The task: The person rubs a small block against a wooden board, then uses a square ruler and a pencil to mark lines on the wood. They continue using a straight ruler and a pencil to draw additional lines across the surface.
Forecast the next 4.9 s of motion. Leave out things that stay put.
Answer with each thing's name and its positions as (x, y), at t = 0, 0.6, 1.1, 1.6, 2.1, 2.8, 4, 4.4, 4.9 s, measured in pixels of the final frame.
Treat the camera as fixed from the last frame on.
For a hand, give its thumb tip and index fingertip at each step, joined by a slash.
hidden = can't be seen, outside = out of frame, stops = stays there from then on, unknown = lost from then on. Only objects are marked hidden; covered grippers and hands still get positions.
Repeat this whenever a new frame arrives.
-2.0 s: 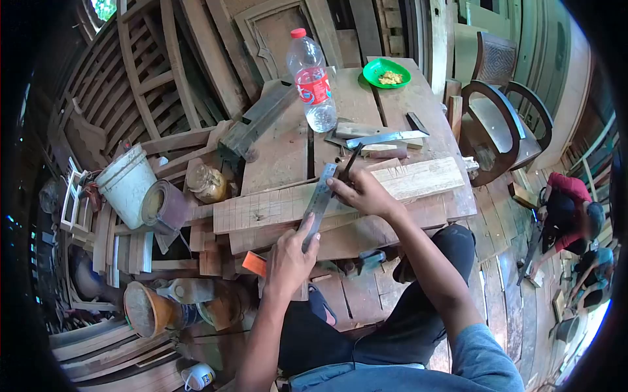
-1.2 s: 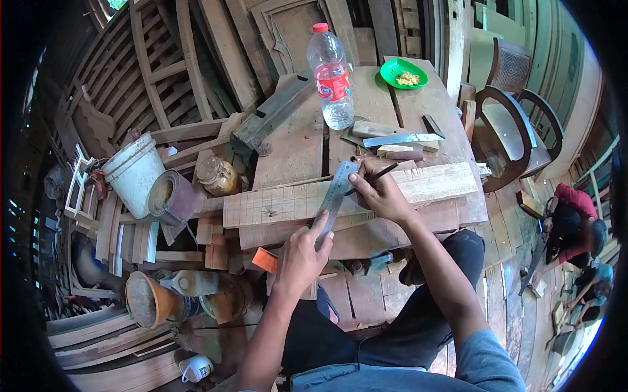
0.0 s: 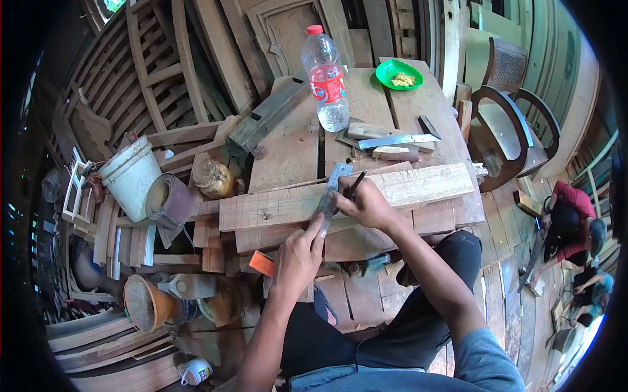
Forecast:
black pencil: (353, 187) (358, 179) (359, 177) (357, 182) (359, 179) (365, 168) (368, 163) (364, 151) (353, 162)
right hand: (331, 198)/(342, 197) (336, 185)/(345, 191) (338, 183)/(347, 187) (334, 190)/(344, 194) (335, 187)/(344, 192) (344, 173)/(354, 181) (345, 161)/(354, 167) (351, 167)/(357, 166) (342, 183)/(349, 178)

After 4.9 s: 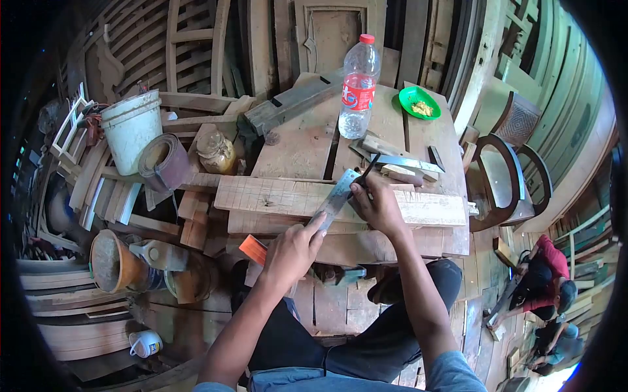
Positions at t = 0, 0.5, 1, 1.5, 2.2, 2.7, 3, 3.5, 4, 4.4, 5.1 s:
black pencil: (367, 171) (367, 172) (372, 170) (374, 166) (374, 166) (374, 166) (377, 165) (377, 166) (374, 166) (365, 172) (358, 182)
right hand: (352, 188)/(359, 186) (352, 190)/(358, 188) (357, 181)/(362, 181) (360, 178)/(363, 179) (361, 178)/(364, 179) (361, 177)/(363, 177) (362, 176)/(364, 177) (362, 175)/(364, 175) (359, 179)/(360, 182) (351, 189)/(358, 190) (342, 198)/(351, 202)

